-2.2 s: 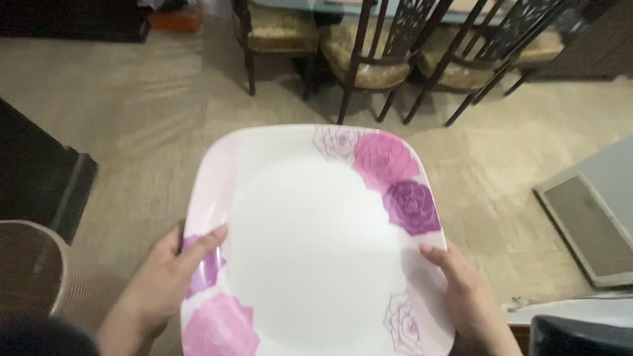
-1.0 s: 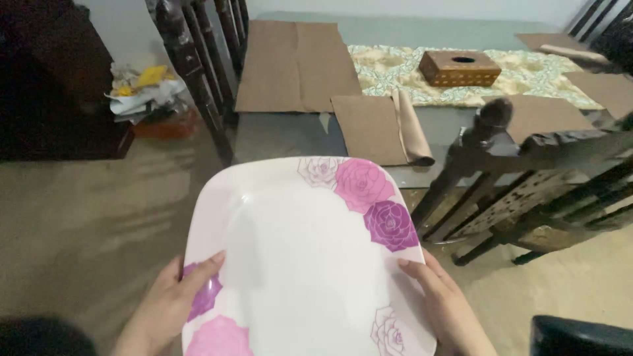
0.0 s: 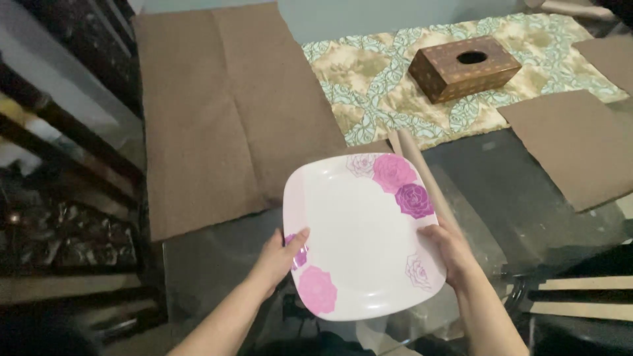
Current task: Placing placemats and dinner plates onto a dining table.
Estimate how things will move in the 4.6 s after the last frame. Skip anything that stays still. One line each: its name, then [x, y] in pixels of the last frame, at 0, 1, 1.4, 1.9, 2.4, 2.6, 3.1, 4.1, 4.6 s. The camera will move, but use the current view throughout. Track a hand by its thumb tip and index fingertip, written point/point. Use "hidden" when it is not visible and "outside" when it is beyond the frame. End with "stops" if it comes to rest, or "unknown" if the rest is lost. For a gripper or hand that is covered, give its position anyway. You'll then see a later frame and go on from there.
stack of rose-patterned plates: [362, 235] [365, 232] [366, 230] [368, 237] [376, 229] stops
square white plate with pink roses: hidden hidden hidden [368, 235] [355, 203] [298, 177] [245, 173] [240, 168] [238, 174]
square white plate with pink roses: hidden hidden hidden hidden hidden [333, 173] [333, 173] [366, 205] [368, 205]
small brown placemat: [401, 148] [409, 168] [393, 167] [380, 154] stops
left hand: [305, 231]/[299, 232] [315, 227]/[306, 228] [315, 226]/[290, 219] [310, 231]/[296, 243] [287, 204]/[277, 197] [234, 184]/[220, 178] [197, 186]/[180, 176] [231, 222]/[197, 204] [230, 215]/[193, 208]
right hand: [423, 231]/[413, 217] [433, 196]/[438, 182] [430, 179]/[443, 165] [404, 197]/[422, 202] [395, 157]/[397, 164] [350, 143]/[350, 139] [297, 151]/[293, 137] [407, 193]/[429, 188] [409, 196]/[428, 193]

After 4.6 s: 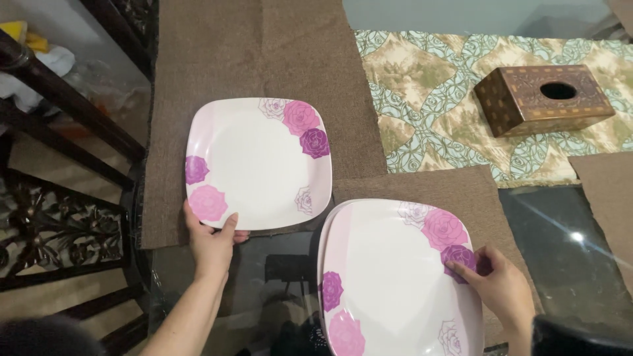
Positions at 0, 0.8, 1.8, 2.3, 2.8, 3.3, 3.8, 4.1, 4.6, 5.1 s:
square white plate with pink roses: [259, 164] [265, 165] [218, 159] [218, 159] [218, 159] [218, 159] [218, 159] [218, 159] [218, 159] [211, 167]
square white plate with pink roses: [402, 285] [417, 277] [197, 108] [214, 15] [222, 6] outside outside outside outside outside
left hand: [234, 216]/[196, 195] [230, 215]/[175, 198] [141, 144]/[166, 148] [147, 193]/[125, 175] [158, 217]/[133, 190] [159, 224]/[141, 196] [150, 217]/[132, 186] [151, 218]/[132, 187] [145, 217]/[128, 183] [143, 212]/[128, 185]
right hand: [449, 264]/[473, 267] [480, 255]/[481, 252] [294, 157]/[289, 155] [274, 56]/[268, 57] [266, 44]/[265, 45] [232, 15]/[247, 21] [228, 18]/[251, 20] [219, 25]/[228, 22] [230, 48]/[255, 42] [269, 169]/[287, 131]

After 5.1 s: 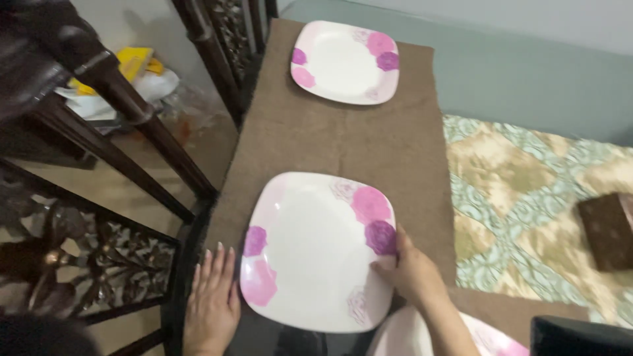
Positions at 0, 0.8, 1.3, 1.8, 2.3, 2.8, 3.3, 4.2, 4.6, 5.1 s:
square white plate with pink roses: [318, 251] [323, 218] stops
large brown placemat: [336, 140] [336, 140] [336, 140] [336, 140] [338, 140] [340, 141] [335, 138] [339, 146] [343, 144] [358, 140]
left hand: [235, 281]/[229, 248] [245, 273]/[240, 244] [268, 295]/[248, 252] [264, 293]/[281, 265] [257, 283]/[273, 261] [255, 280]/[271, 263] [251, 282]/[266, 264] [245, 301]/[263, 283] [248, 306]/[265, 282] [344, 346]/[349, 313]
right hand: [376, 265]/[400, 224] [377, 235]/[397, 216] [371, 254]/[407, 242] [367, 308]/[390, 260] [371, 322]/[424, 271] [392, 304]/[394, 282] [392, 307]/[397, 283] [384, 311]/[394, 308] [380, 312]/[395, 304] [501, 343]/[514, 322]

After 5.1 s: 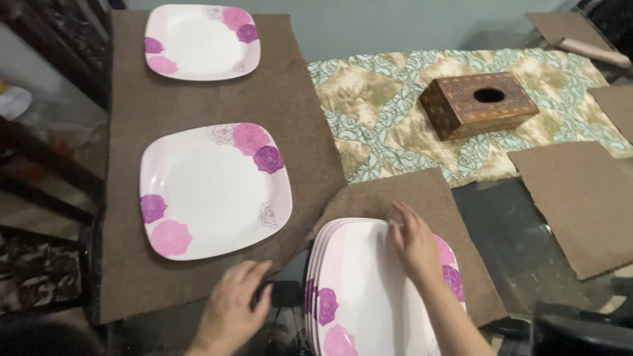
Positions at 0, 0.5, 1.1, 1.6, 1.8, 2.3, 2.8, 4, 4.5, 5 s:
stack of rose-patterned plates: [384, 295] [389, 306] [394, 303] [428, 301] [424, 295] [423, 291] [417, 293] [421, 289] [424, 288] [427, 284]
small brown placemat: [405, 208] [400, 217] [397, 214] [415, 216] [415, 212] [419, 212] [410, 214] [422, 206] stops
left hand: [268, 288]/[263, 259] [317, 285]/[302, 281] [344, 298]/[329, 283] [381, 284]/[367, 272] [376, 281]/[367, 271] [370, 277]/[359, 271] [367, 289]/[355, 276] [366, 286]/[351, 272] [369, 284]/[351, 269] [229, 249]/[202, 225]
right hand: [391, 224]/[396, 203] [478, 267]/[497, 267] [454, 285]/[471, 251] [486, 298]/[503, 267] [489, 296]/[507, 265] [462, 268]/[466, 237] [473, 239]/[469, 232] [342, 206]/[340, 196] [339, 204]/[337, 197] [299, 202]/[304, 196]

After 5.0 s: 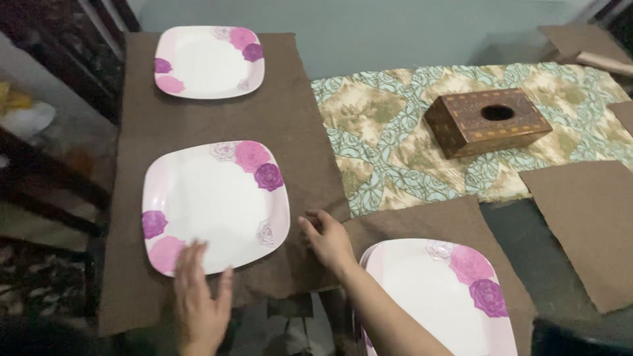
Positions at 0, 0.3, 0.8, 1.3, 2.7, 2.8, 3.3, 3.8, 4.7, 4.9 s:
stack of rose-patterned plates: [435, 309] [435, 309] [435, 309] [435, 309] [413, 296] [415, 298] [422, 275] [422, 275] [422, 275] hidden
square white plate with pink roses: [216, 208] [216, 206] [217, 206] [211, 206] [201, 248] [201, 248] [201, 248] [201, 248] hidden hidden
square white plate with pink roses: hidden hidden hidden hidden [423, 312] [426, 315] outside [403, 334] hidden hidden
left hand: [230, 268]/[204, 243] [161, 293]/[129, 269] [167, 308]/[143, 273] [167, 303]/[143, 269] [243, 314]/[238, 288] [283, 325]/[279, 300] [327, 337]/[334, 333] outside/[298, 353] unknown
right hand: [302, 219]/[307, 211] [281, 227]/[280, 228] [284, 229]/[282, 229] [283, 228]/[282, 229] outside outside/[389, 353] outside outside unknown

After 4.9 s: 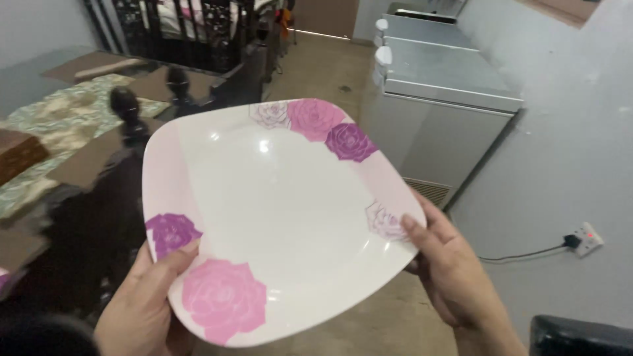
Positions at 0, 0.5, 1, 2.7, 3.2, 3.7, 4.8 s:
square white plate with pink roses: [279, 218] [344, 199] [334, 148] [283, 32] [262, 42] [232, 40] [164, 52]
left hand: [188, 245]/[198, 212] [288, 218]/[284, 204] [297, 156]/[295, 153] [275, 37]/[267, 37] [265, 47]/[256, 50] [249, 47]/[240, 52] [177, 61]/[174, 65]
right hand: [416, 216]/[397, 194] [424, 207]/[423, 191] [384, 151]/[390, 145] [329, 35]/[326, 42] [278, 16]/[271, 21] [252, 42]/[246, 51] [158, 45]/[156, 57]

